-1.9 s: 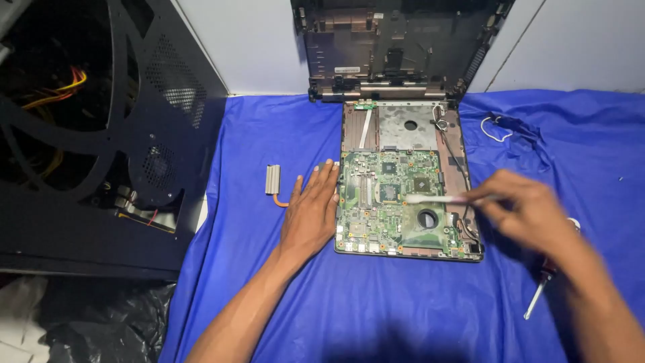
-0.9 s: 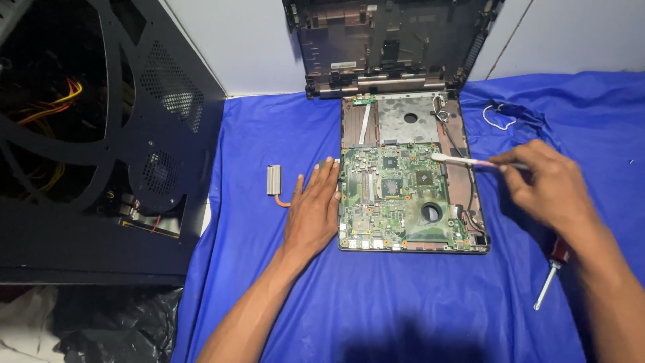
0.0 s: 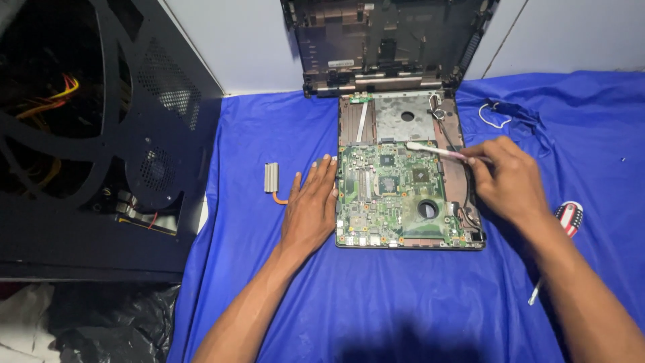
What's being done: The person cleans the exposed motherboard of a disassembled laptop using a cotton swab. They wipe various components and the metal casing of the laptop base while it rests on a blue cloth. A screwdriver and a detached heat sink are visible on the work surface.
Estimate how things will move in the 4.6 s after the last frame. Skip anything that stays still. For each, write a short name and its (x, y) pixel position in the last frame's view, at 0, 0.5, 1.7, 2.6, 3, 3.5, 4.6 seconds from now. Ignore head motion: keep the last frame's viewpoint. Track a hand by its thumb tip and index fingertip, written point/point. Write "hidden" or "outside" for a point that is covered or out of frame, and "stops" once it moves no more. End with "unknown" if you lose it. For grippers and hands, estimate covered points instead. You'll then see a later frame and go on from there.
white and pink toothbrush-like cleaning swab: (450, 153) (438, 177) (421, 208) (424, 221) (436, 221) (427, 222) (381, 228)
right hand: (473, 162)/(463, 154) (464, 182)/(452, 176) (452, 206)/(434, 203) (446, 219)/(442, 219) (455, 217)/(451, 219) (444, 219)/(443, 220) (398, 235)/(391, 227)

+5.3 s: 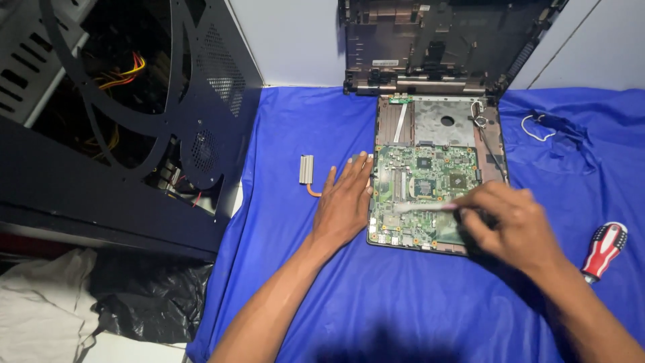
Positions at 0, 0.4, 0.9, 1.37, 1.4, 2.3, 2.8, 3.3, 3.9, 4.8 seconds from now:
white and pink toothbrush-like cleaning swab: (441, 207) (430, 186) (420, 172) (407, 189) (409, 185) (465, 152) (495, 168) (509, 167) (513, 173) (491, 196)
right hand: (464, 212)/(453, 206) (469, 210)/(456, 194) (431, 200)/(427, 173) (417, 223)/(412, 196) (417, 219)/(412, 193) (494, 165)/(479, 151) (509, 171)/(504, 165) (524, 175)/(521, 164) (536, 180)/(529, 170) (514, 200)/(504, 192)

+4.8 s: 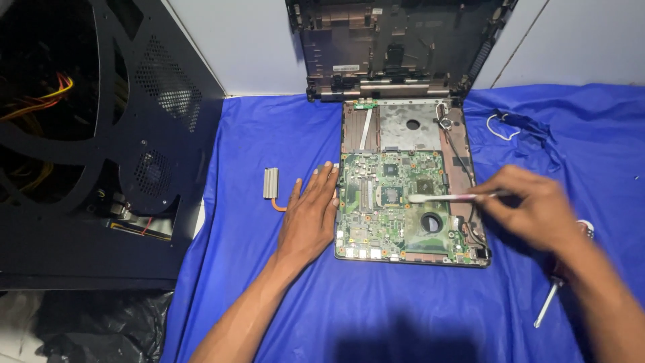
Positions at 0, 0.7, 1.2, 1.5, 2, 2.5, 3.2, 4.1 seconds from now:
white and pink toothbrush-like cleaning swab: (458, 198) (483, 173) (477, 164) (479, 164) (492, 178) (505, 178) (469, 195) (427, 218)
right hand: (480, 200)/(471, 192) (505, 177)/(499, 172) (499, 175)/(491, 165) (502, 175)/(493, 166) (515, 185)/(507, 176) (532, 185)/(523, 174) (497, 198)/(486, 193) (452, 216)/(439, 214)

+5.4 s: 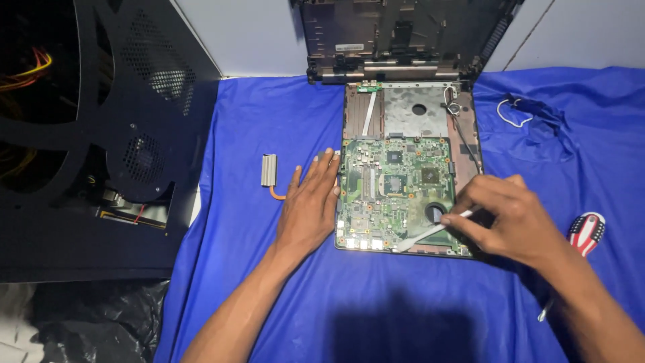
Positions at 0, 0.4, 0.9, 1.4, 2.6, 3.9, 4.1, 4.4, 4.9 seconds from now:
white and pink toothbrush-like cleaning swab: (438, 228) (423, 222) (401, 225) (398, 215) (391, 213) (379, 171) (374, 168) (423, 138) (438, 164)
right hand: (445, 221)/(462, 219) (429, 221)/(448, 218) (410, 218)/(424, 219) (410, 218)/(411, 214) (413, 238)/(396, 215) (392, 202)/(386, 191) (391, 195)/(387, 185) (452, 146)/(429, 134) (462, 170)/(446, 161)

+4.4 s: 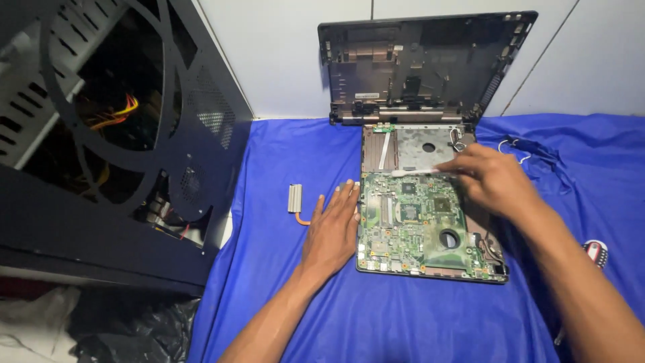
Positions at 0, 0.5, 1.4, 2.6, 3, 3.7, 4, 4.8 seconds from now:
white and pink toothbrush-like cleaning swab: (433, 170) (448, 194) (485, 188) (482, 188) (493, 206) (481, 203) (475, 215) (470, 218)
right hand: (459, 178)/(439, 167) (470, 199)/(455, 191) (507, 199)/(493, 188) (502, 195)/(493, 185) (512, 208)/(507, 201) (497, 208)/(498, 203) (489, 219)/(488, 214) (480, 219)/(482, 216)

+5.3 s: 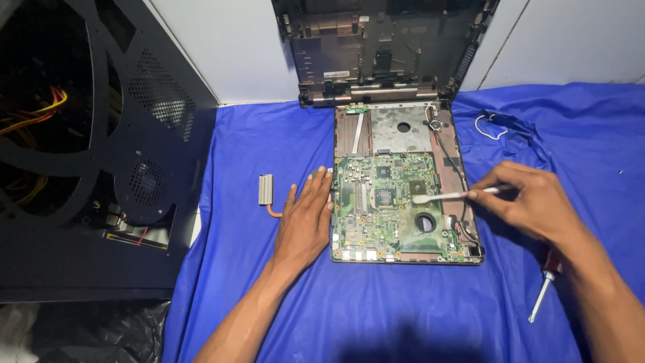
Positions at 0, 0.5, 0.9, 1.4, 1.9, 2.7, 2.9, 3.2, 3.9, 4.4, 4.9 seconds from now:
white and pink toothbrush-like cleaning swab: (462, 195) (462, 183) (443, 169) (445, 182) (446, 180) (433, 187) (431, 189) (422, 190) (427, 147) (386, 150) (391, 178)
right hand: (470, 197)/(475, 193) (472, 186)/(480, 183) (461, 180)/(452, 166) (451, 201)/(459, 199) (451, 215)/(454, 195) (434, 226)/(437, 209) (437, 218)/(437, 196) (426, 211)/(431, 203) (446, 151)/(435, 144) (402, 153)/(394, 150) (417, 179)/(400, 174)

